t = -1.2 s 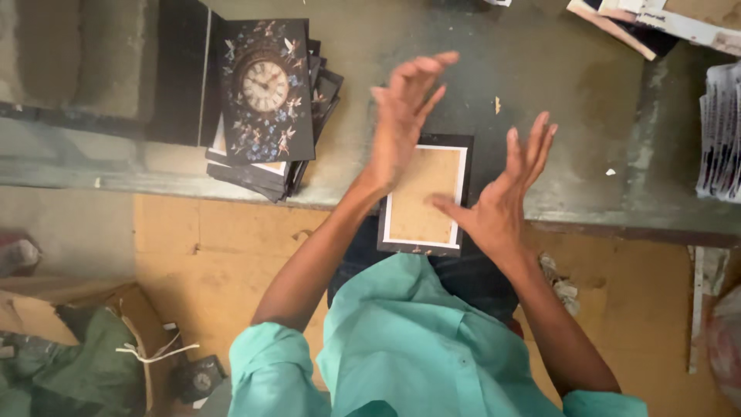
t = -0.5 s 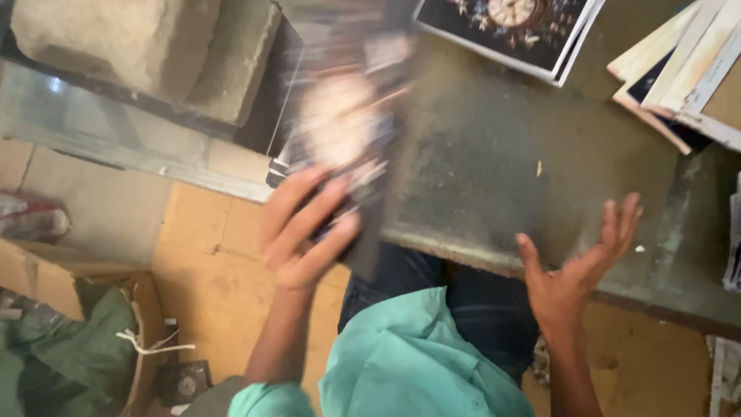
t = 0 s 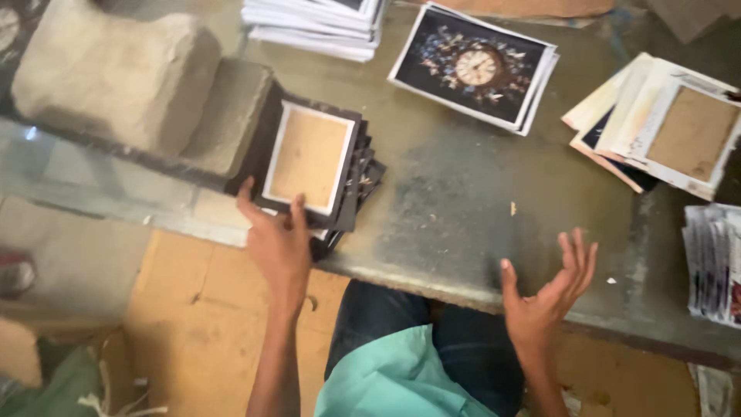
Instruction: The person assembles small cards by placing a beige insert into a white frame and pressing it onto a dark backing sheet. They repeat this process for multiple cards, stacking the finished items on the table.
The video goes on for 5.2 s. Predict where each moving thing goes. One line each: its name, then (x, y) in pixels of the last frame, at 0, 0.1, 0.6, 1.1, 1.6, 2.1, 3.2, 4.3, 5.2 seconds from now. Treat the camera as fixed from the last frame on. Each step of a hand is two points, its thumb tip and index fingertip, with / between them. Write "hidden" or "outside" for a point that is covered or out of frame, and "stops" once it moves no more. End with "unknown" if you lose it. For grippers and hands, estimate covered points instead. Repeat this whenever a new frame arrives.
white-edged clock-print sheet with beige board backing: (475, 67) (475, 67) (475, 67) (489, 50) (576, 113) (471, 310) (473, 250) (473, 243) (478, 278)
left hand: (296, 200)/(243, 182) (298, 200)/(254, 181) (518, 120)/(524, 110) (519, 95)/(513, 92) (542, 117)/(534, 111) (447, 271)/(479, 247) (434, 251)/(453, 223) (433, 248)/(411, 205) (448, 257)/(460, 199)
right hand: (505, 261)/(565, 235) (508, 259)/(565, 234) (511, 257)/(555, 237) (512, 259)/(551, 240) (562, 259)/(647, 227) (515, 320)/(509, 287) (502, 250)/(495, 229) (484, 263)/(530, 219) (520, 311)/(518, 299)

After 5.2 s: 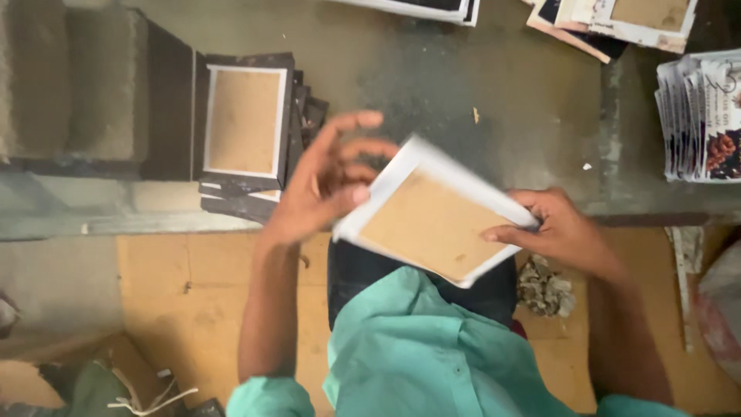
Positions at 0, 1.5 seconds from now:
white-edged clock-print sheet with beige board backing: (431, 218) (416, 191)
left hand: (388, 206)/(390, 134) (404, 263)/(374, 192)
right hand: (487, 235)/(485, 221) (419, 224)/(455, 158)

